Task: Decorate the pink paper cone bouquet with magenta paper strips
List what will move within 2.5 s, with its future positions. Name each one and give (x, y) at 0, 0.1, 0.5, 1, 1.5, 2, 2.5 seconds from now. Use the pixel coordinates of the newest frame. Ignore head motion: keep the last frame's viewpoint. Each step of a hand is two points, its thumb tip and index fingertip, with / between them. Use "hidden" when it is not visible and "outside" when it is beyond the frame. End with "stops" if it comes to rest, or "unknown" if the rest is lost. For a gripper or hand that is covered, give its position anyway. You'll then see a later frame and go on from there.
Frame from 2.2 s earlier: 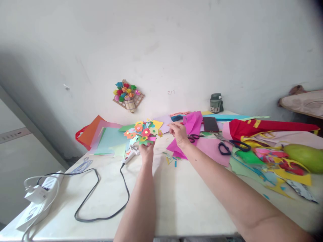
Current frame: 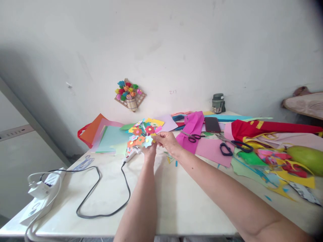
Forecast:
right hand: (152, 136)/(158, 142) (152, 137)/(157, 142) (152, 140)/(156, 140) (154, 142)/(153, 143) (155, 137)/(160, 144) (165, 128)/(164, 129) (167, 131)/(164, 121)

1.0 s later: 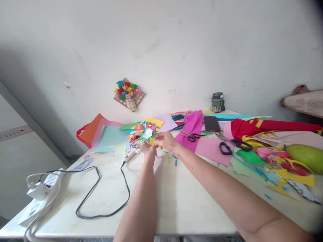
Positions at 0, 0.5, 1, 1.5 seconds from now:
right hand: (153, 142)/(153, 142) (155, 136)/(159, 144) (164, 128)/(163, 129) (166, 130)/(163, 120)

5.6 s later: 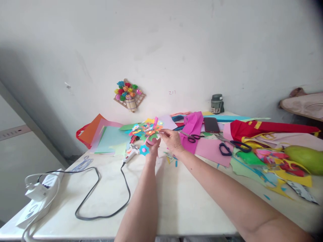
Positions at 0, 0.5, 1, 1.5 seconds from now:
left hand: (159, 138)/(153, 138) (163, 140)/(156, 139) (165, 142)/(160, 142) (164, 142)/(160, 142)

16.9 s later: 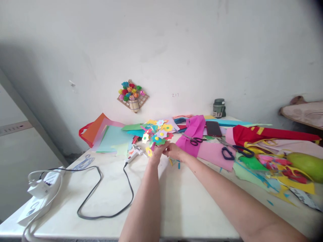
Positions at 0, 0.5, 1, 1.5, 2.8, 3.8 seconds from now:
left hand: (169, 142)/(166, 142) (164, 139)/(161, 141) (167, 141)/(163, 142) (167, 143)/(165, 144) (164, 145)/(164, 144) (163, 139)/(159, 138)
right hand: (163, 153)/(162, 153) (170, 138)/(166, 138) (167, 134)/(166, 133) (169, 130)/(167, 133) (165, 139)/(161, 137) (166, 128)/(166, 132)

